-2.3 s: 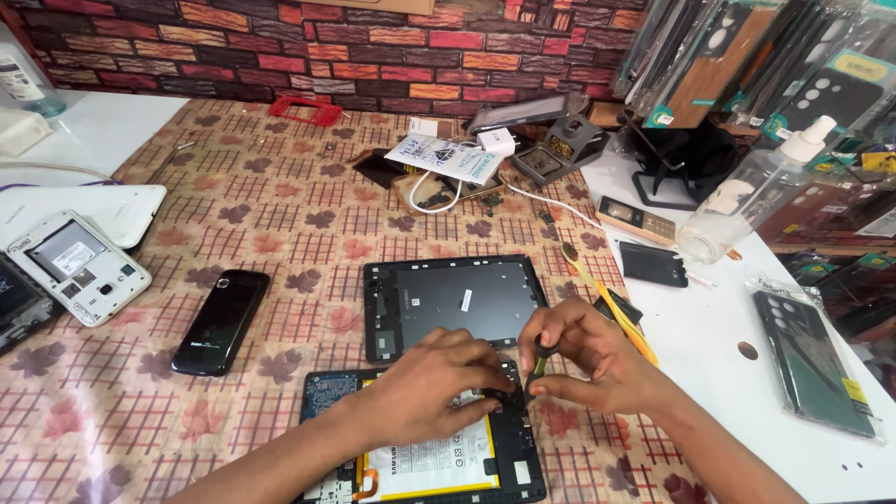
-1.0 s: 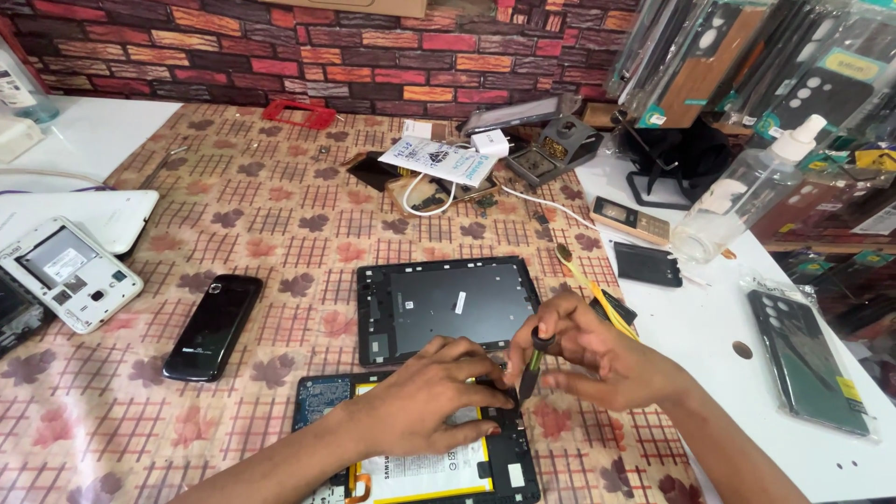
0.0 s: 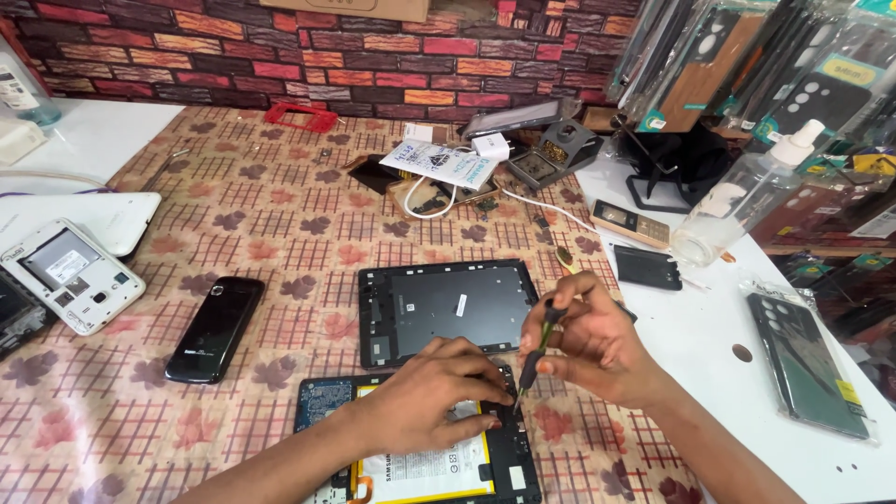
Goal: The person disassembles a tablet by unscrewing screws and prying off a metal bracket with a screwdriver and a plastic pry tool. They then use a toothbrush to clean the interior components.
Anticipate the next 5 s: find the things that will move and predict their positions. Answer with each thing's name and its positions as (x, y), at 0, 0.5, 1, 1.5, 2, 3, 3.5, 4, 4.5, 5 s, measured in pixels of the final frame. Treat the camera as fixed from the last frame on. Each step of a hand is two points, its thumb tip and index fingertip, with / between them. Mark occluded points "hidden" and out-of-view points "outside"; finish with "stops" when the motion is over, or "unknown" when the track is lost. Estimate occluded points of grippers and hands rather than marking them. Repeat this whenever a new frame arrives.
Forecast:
black and green screwdriver: (536, 350) (529, 347) (509, 385) (506, 391) (502, 408) (504, 405) (511, 400) (517, 380) (539, 387) (534, 426)
left hand: (495, 431)/(505, 409) (492, 425)/(490, 412) (422, 321)/(411, 320) (464, 371)/(461, 366) (476, 445)/(481, 434) (475, 446)/(487, 438) (474, 443)/(486, 435) (475, 449)/(489, 440) (471, 395)/(476, 388) (437, 332)/(445, 317)
right hand: (544, 364)/(557, 308) (535, 360)/(557, 302) (512, 407)/(527, 345) (510, 412)/(526, 353) (508, 433)/(514, 383) (512, 415)/(522, 365) (521, 412)/(525, 363) (528, 388)/(542, 338) (548, 396)/(552, 349) (545, 442)/(551, 390)

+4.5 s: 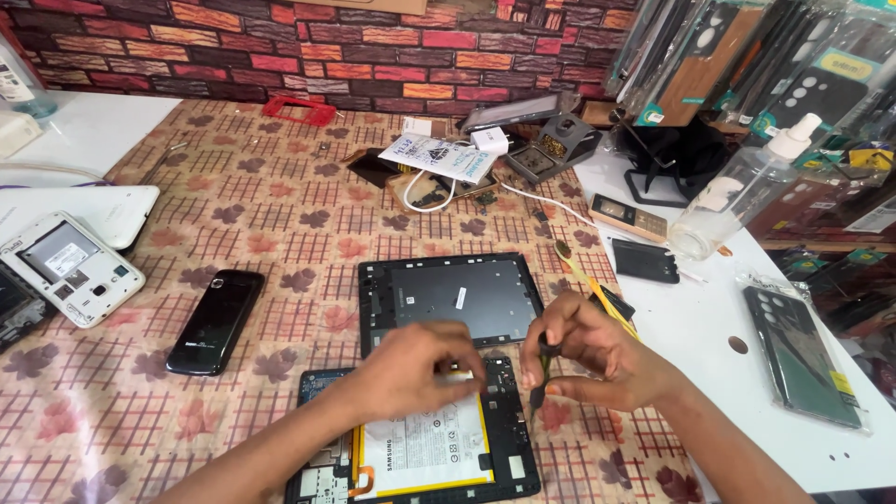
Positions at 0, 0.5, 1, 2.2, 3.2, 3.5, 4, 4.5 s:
black and green screwdriver: (540, 381) (536, 418) (512, 434) (515, 450) (527, 447) (532, 425) (553, 443) (548, 443)
left hand: (472, 389)/(478, 382) (438, 326)/(446, 311) (476, 462)/(496, 437) (472, 487)/(486, 467) (462, 482)/(495, 471) (479, 501)/(489, 479) (494, 490)/(494, 469) (445, 348)/(450, 342)
right hand: (549, 389)/(554, 343) (546, 434)/(553, 383) (525, 451)/(530, 404) (520, 474)/(528, 429) (534, 458)/(546, 425) (540, 439)/(554, 398) (561, 457)/(568, 434) (557, 452)/(564, 426)

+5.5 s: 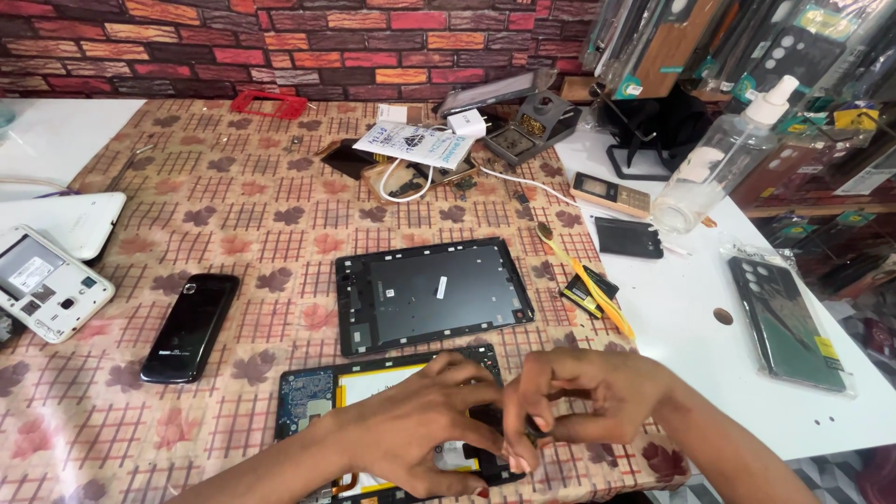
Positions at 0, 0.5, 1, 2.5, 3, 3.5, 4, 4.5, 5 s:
black and green screwdriver: (532, 434) (521, 446) (511, 439) (545, 352) (555, 262) (522, 303) (523, 302) (509, 314) (521, 299)
long black bracket: (491, 417) (491, 417) (491, 417) (491, 417) (491, 417) (491, 417) (491, 417) (496, 415) (466, 322)
left hand: (467, 500)/(503, 468) (468, 491)/(493, 469) (470, 494)/(496, 471) (501, 489)/(518, 461) (489, 420)/(500, 398) (438, 340)/(437, 313) (478, 468)/(483, 367) (475, 473)/(497, 418) (461, 354)/(481, 332)
right hand: (549, 447)/(548, 421) (543, 469)/(540, 443) (533, 451)/(526, 421) (565, 360)/(591, 284) (573, 265)/(592, 209) (510, 316)/(494, 278) (505, 311)/(491, 274) (502, 315)/(483, 288) (529, 309)/(492, 294)

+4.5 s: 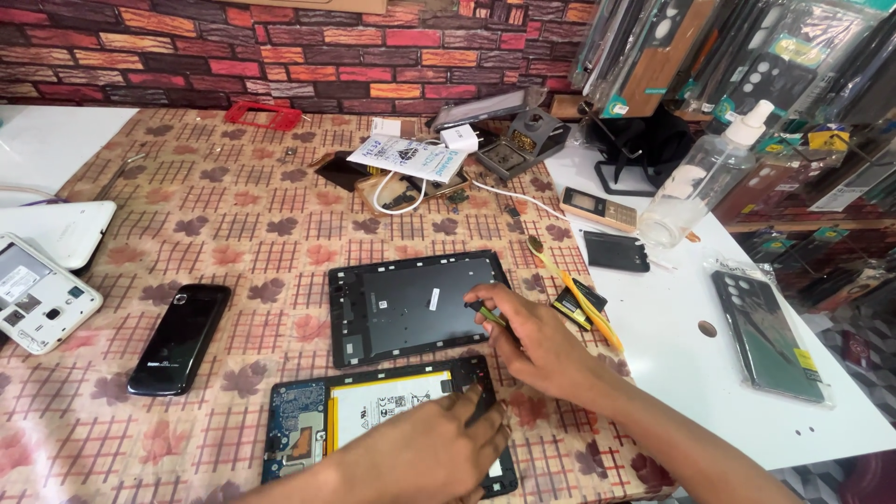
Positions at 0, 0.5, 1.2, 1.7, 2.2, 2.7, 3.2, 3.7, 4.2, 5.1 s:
black and green screwdriver: (498, 325) (509, 310) (565, 343) stops
yellow toothbrush: (577, 294) (577, 294) (577, 294) (574, 272) (522, 348) (533, 360) (527, 329) (521, 336) (522, 334) (503, 358)
long black bracket: (486, 424) (456, 332) (559, 378) (571, 388) stops
left hand: (465, 483)/(487, 428) (451, 364)/(471, 342) (543, 452)/(559, 404) (466, 396)/(485, 378) (465, 400)/(471, 383) (469, 396)/(473, 368) (463, 391)/(473, 345) (463, 392)/(475, 347) (460, 397)/(477, 340) (445, 409)/(467, 332)
right hand: (492, 326)/(473, 299) (518, 320)/(482, 304) (546, 324)/(535, 301) (571, 279)/(575, 271) (549, 357)/(524, 359) (558, 363)/(537, 364) (556, 330)/(529, 326) (548, 337)/(527, 334) (549, 338)/(517, 332) (539, 355)/(511, 352)

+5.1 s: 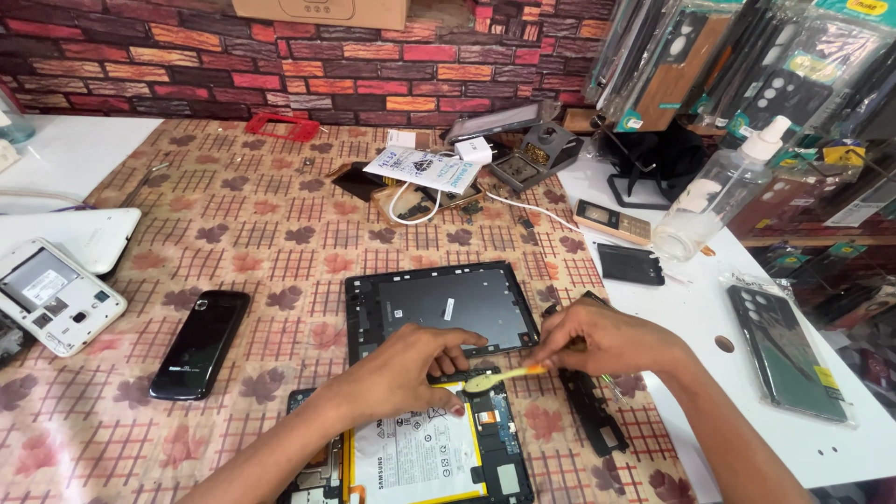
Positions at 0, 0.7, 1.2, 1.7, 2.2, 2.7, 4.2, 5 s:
yellow toothbrush: (533, 370) (539, 373) (555, 370) (560, 375) (558, 358) (562, 356) (559, 399) (533, 403)
left hand: (461, 420)/(483, 343) (461, 418)/(483, 349) (487, 424)/(496, 379) (490, 426)/(501, 359) (488, 424)/(502, 357) (488, 425)/(502, 358) (484, 418)/(496, 388) (479, 396)/(489, 383)
right hand: (554, 368)/(526, 364) (551, 375)/(535, 376) (565, 373)/(548, 374) (576, 374)/(549, 374) (570, 360)/(548, 358) (573, 357)/(547, 357) (570, 398)/(551, 402) (549, 401)/(531, 403)

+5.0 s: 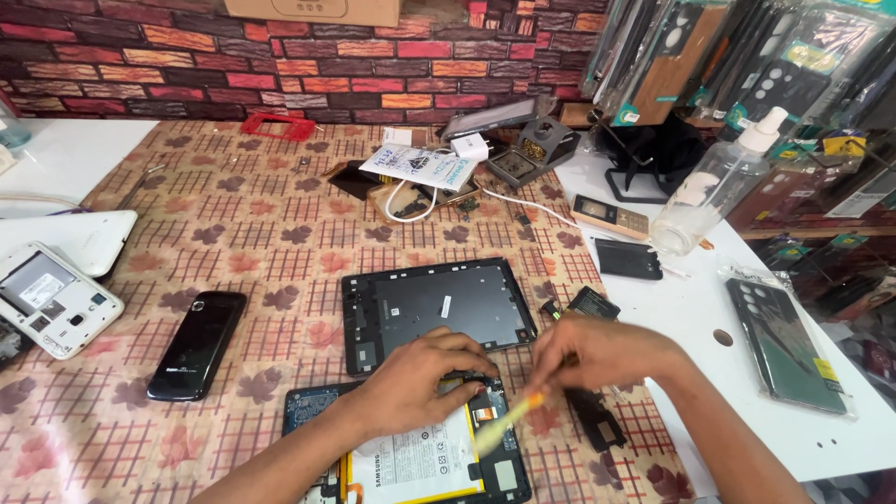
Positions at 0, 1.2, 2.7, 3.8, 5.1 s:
yellow toothbrush: (533, 400) (552, 413) (467, 459) (513, 429) (483, 362)
left hand: (479, 394)/(489, 381) (446, 370)/(494, 343) (444, 374)/(491, 347) (416, 307)/(450, 288) (405, 303)/(432, 289)
right hand: (549, 398)/(531, 400) (558, 411)/(541, 417) (479, 449)/(457, 462) (516, 418)/(502, 431) (496, 360)/(474, 354)

